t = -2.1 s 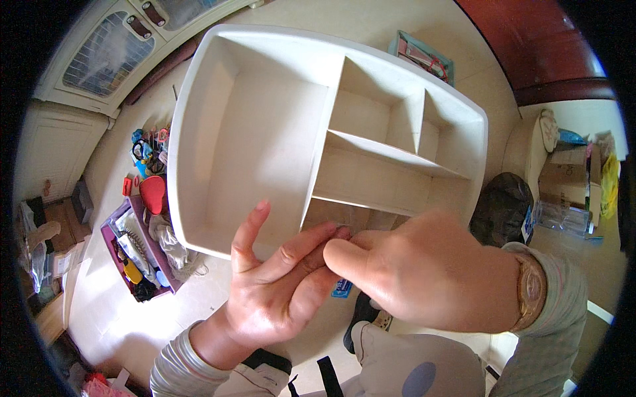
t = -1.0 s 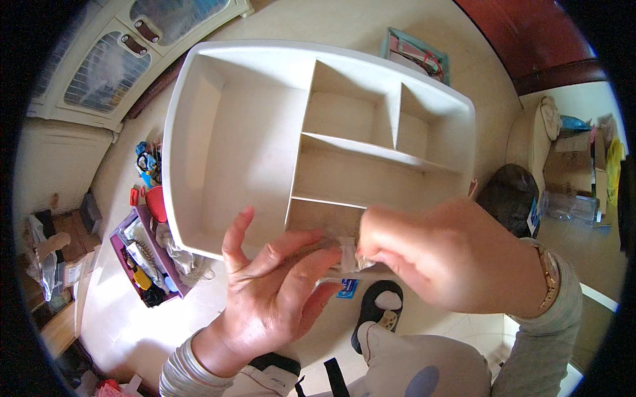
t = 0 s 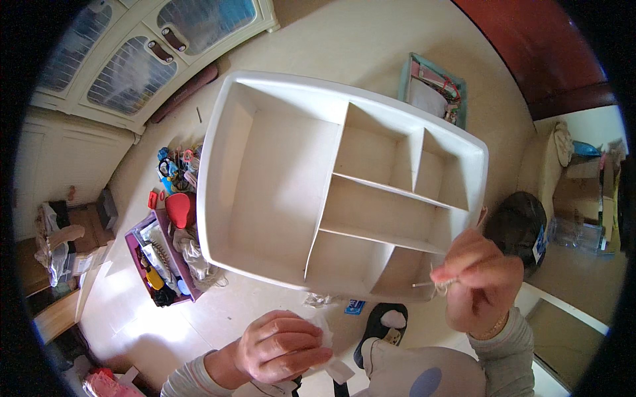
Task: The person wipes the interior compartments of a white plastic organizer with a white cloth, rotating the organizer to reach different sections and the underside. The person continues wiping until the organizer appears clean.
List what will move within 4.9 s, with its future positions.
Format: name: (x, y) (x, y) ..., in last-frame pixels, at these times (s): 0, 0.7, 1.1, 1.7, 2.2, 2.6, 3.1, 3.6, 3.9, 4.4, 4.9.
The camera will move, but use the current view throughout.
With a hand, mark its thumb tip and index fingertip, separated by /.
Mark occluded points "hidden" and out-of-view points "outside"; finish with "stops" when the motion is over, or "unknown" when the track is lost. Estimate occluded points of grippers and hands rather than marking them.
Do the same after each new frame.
white wiping cloth: (320, 342) (372, 267) (405, 267) (393, 281) (396, 254) (398, 267) (394, 266) (388, 266) (399, 275) (395, 282) (390, 289)
small cream-gold hair clip: (439, 285) (435, 276) (478, 246) (369, 356) (327, 313) (337, 311) (345, 308) (345, 310) (344, 311) (344, 310) hidden
left hand: (321, 354)/(329, 349) (361, 281)/(366, 269) (386, 290)/(390, 272) (352, 353)/(364, 345) (321, 307)/(321, 310) (325, 304)/(325, 309) (329, 307)/(332, 308) (330, 309)/(336, 309) (330, 310)/(335, 307) (332, 313)/(333, 310) (338, 312)/(340, 311)
right hand: (446, 277)/(457, 282) (437, 277)/(459, 275) (481, 244)/(501, 233) (387, 374)/(385, 356) (354, 319)/(378, 275) (382, 327)/(386, 291) (381, 329)/(395, 277) (378, 318)/(386, 288) (382, 321)/(379, 302) (386, 303)/(387, 288) (392, 312)/(376, 271)

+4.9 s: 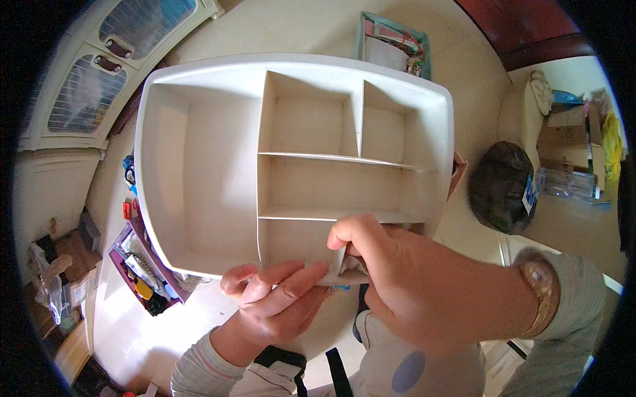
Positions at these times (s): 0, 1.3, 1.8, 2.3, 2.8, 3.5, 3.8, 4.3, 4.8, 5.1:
white plastic compartment organizer: (288, 167) (290, 165) (291, 161) (291, 157) (287, 159) (286, 153) stops
white wiping cloth: (353, 263) (341, 271) (379, 228) (376, 217) (408, 252) (381, 210) (396, 210) (440, 299) (378, 215) (419, 223)
small cream-gold hair clip: hidden (334, 285) (335, 275) (338, 275) (337, 277) (359, 292) (356, 277) (364, 275) (360, 276) (356, 274)
left hand: (316, 292)/(317, 292) (315, 288)/(319, 287) (320, 288)/(321, 281) (320, 280)/(322, 279) (319, 281)/(319, 282) (341, 291)/(343, 294) (340, 283)/(345, 281) stops
right hand: (369, 286)/(340, 243) (359, 290)/(334, 240) (399, 274)/(345, 243) (393, 256)/(335, 237) (429, 246)/(405, 191) (392, 272)/(370, 231) (419, 251)/(404, 219) (458, 301)/(445, 290) (403, 267)/(385, 239) (439, 266)/(420, 248)

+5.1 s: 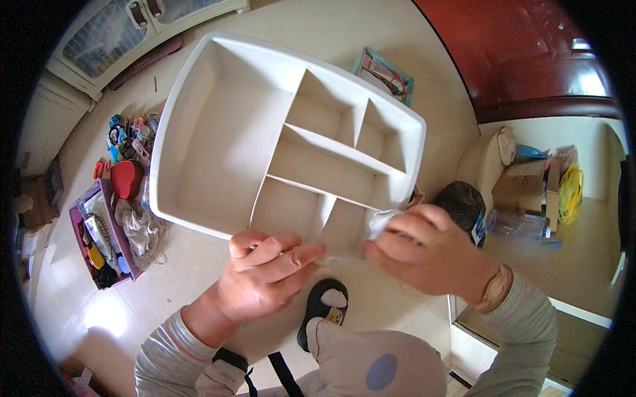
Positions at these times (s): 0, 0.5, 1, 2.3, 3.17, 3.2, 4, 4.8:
white plastic compartment organizer: (285, 142) (283, 141) (283, 143) (286, 143) (289, 146) (284, 150) (276, 185) (269, 183)
white wiping cloth: (383, 222) (370, 209) (360, 201) (304, 176) (304, 190) (297, 197) (365, 227) (278, 213)
small cream-gold hair clip: (319, 265) (326, 266) (335, 263) (347, 262) hidden hidden hidden hidden
left hand: (301, 270)/(307, 272) (303, 270)/(309, 268) (310, 269)/(314, 267) (322, 271)/(326, 265) (322, 280)/(328, 270) (321, 284)/(327, 272) (315, 303)/(318, 300) (250, 284)/(254, 286)
right hand: (394, 265)/(379, 247) (369, 242)/(371, 223) (363, 201)/(366, 199) (307, 177)/(312, 167) (315, 189)/(315, 181) (307, 192)/(305, 185) (358, 223)/(365, 209) (266, 265)/(282, 196)

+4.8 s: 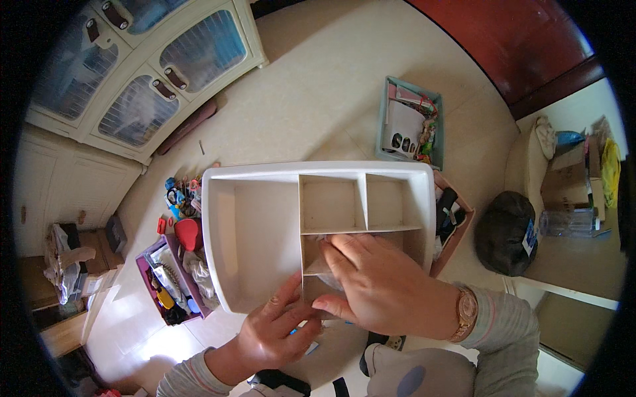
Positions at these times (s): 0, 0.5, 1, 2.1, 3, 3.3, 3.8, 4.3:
white plastic compartment organizer: (316, 238) (316, 241) (314, 239) (316, 240) (321, 231) (319, 229) (319, 229) (314, 257)
left hand: (309, 321)/(312, 322) (315, 323)/(309, 327) (311, 322)/(314, 320) (320, 317)/(325, 316) (324, 309)/(326, 304) (334, 324)/(343, 311) (308, 331)/(314, 328) (300, 263)/(295, 208)
right hand: (319, 306)/(329, 248) (306, 330)/(320, 248) (304, 311)/(311, 263) (326, 304)/(352, 281) (364, 295)/(398, 260) (336, 285)/(371, 255) (350, 262)/(362, 250) (336, 304)/(334, 289)

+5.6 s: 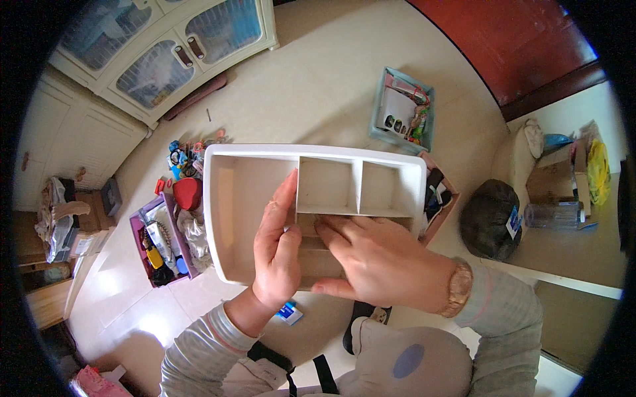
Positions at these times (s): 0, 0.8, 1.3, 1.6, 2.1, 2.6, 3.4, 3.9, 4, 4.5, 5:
white plastic compartment organizer: (311, 218) (311, 213) (317, 202) (316, 216) (314, 215) (314, 203) (318, 189) (317, 186) (318, 187) (317, 189) (316, 195)
white wiping cloth: hidden hidden hidden hidden hidden (432, 225) (381, 193) (371, 194) (358, 193) (312, 190) (398, 163)
left hand: (291, 230)/(294, 176) (302, 230)/(300, 176) (303, 232)/(305, 164) (305, 246)/(304, 180) (302, 245)/(305, 178) (305, 232)/(306, 165) (311, 212)/(310, 148) (310, 212)/(308, 153) stops
right hand: (322, 287)/(333, 236) (318, 305)/(313, 230) (381, 282)/(379, 230) (330, 281)/(316, 241) (389, 268)/(379, 252) (431, 229)/(427, 221) (398, 180)/(365, 152) (368, 168)/(327, 137) (372, 169)/(337, 139) (318, 175)/(317, 167) (401, 162)/(396, 144)

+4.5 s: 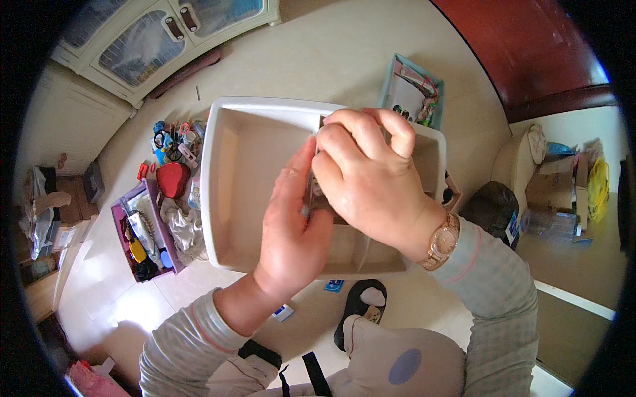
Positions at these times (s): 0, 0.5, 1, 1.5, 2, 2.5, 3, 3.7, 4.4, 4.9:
white plastic compartment organizer: (320, 186) (320, 193) (320, 193) (326, 188) (320, 190) (321, 190) (322, 201) (324, 217) (323, 231) (321, 240)
white wiping cloth: (318, 189) (426, 168) (404, 198) (403, 195) (408, 197) (406, 205) (412, 203) (468, 227) (333, 258) (439, 248)
left hand: (314, 211)/(311, 147) (311, 216)/(310, 143) (307, 222)/(309, 149) (315, 219)/(315, 145) (318, 219)/(316, 149) (332, 220)/(326, 147) unknown
right hand: (326, 171)/(325, 162) (427, 167)/(429, 147) (397, 264)/(398, 212) (402, 246)/(399, 199) (425, 242)/(421, 220) (447, 225)/(436, 214) (451, 229)/(443, 216) (474, 260)/(476, 243) (349, 293)/(343, 262) (460, 267)/(462, 249)

